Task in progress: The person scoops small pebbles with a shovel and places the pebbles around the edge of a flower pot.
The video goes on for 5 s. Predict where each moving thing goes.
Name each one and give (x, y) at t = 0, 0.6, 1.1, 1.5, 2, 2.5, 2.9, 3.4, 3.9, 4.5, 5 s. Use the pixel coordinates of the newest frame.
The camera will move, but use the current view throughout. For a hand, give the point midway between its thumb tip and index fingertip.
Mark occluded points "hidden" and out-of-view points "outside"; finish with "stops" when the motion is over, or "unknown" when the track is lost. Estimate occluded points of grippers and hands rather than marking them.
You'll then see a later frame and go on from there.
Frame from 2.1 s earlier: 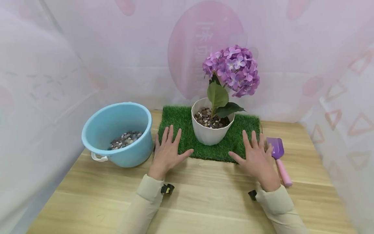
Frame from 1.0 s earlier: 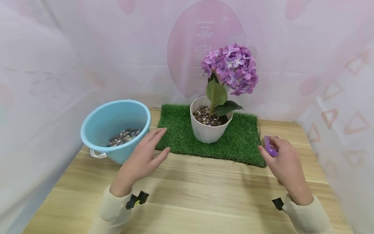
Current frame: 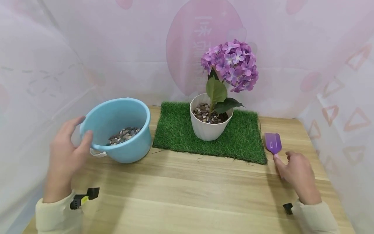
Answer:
light blue plastic bucket: (117, 131) (118, 130) (118, 130) (118, 130) (118, 130) (118, 132) (121, 136) (125, 141) (131, 145) (137, 149) (143, 151)
left hand: (83, 122) (81, 116) (84, 113) (86, 112) (86, 113) (85, 118) (87, 121) (92, 125) (95, 129) (104, 132) (109, 133)
right hand: (274, 154) (271, 164) (273, 163) (276, 160) (277, 155) stops

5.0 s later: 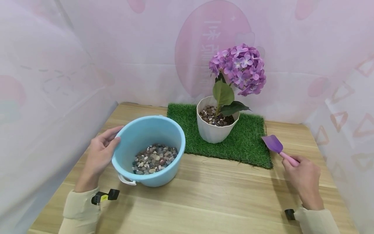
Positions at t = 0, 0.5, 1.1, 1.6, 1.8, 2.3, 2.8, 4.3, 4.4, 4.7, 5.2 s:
light blue plastic bucket: (150, 151) (157, 153) (165, 155) (171, 155) (174, 155) (179, 154) stops
purple shovel with pink handle: (280, 153) (280, 153) (280, 152) (279, 152) (279, 152) (280, 149) (281, 142) (259, 122) (256, 123) (242, 126) (221, 134)
left hand: (118, 131) (126, 132) (132, 133) (138, 133) (141, 133) (146, 131) stops
right hand: (280, 158) (280, 158) (280, 157) (279, 158) (279, 157) (280, 154) (282, 148) (262, 127) (260, 127) (247, 131) (226, 137)

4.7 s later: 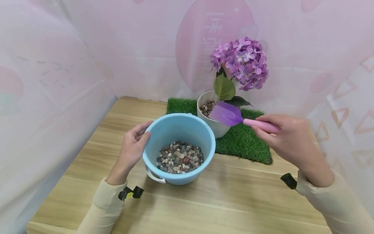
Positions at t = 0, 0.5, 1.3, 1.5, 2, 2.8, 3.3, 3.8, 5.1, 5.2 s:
purple shovel with pink handle: (244, 121) (223, 129) (201, 141) (201, 142) (198, 148) (193, 149) (190, 151) (187, 154) (179, 153) (178, 152)
right hand: (249, 127) (227, 132) (204, 143) (202, 144) (199, 148) (192, 149) (191, 152) (186, 153) (173, 152) (173, 152)

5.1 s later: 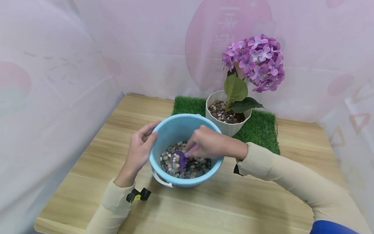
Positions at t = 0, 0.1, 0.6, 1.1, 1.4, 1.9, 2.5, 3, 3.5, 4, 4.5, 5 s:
purple shovel with pink handle: (186, 155) (186, 155) (188, 152) (192, 148) (192, 147) (195, 145) (204, 143) (213, 140) (225, 138) (240, 135) (250, 135) (260, 136)
scoop of small pebbles: (174, 161) (174, 161) (171, 158) (170, 154) (168, 151) (171, 147) (180, 143) (188, 139) (200, 135) (214, 130) (225, 127) (236, 127)
right hand: (180, 154) (181, 155) (186, 151) (192, 148) (193, 147) (197, 146) (206, 143) (214, 141) (228, 139) (243, 138) (254, 138) (263, 139)

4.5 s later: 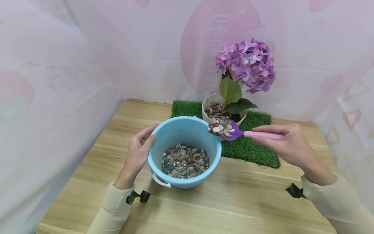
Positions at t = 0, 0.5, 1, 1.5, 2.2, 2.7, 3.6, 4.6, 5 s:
purple shovel with pink handle: (244, 134) (254, 135) (262, 134) (267, 131) (266, 123) (262, 117) (260, 110) (259, 110) (265, 115)
scoop of small pebbles: (220, 127) (231, 127) (239, 126) (246, 124) (246, 117) (244, 113) (240, 114) hidden hidden
right hand: (248, 136) (257, 137) (263, 136) (269, 133) (265, 125) (261, 118) (256, 112) (255, 112) (261, 117)

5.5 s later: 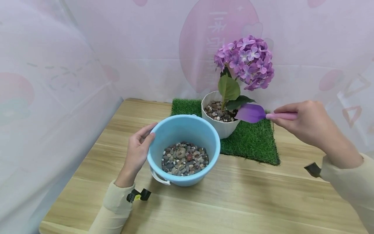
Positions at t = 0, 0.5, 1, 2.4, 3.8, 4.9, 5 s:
purple shovel with pink handle: (266, 116) (262, 117) (246, 120) (204, 137) (189, 152) (184, 150) (184, 149)
right hand: (265, 119) (263, 120) (247, 122) (203, 141) (186, 152) (180, 150) (181, 149)

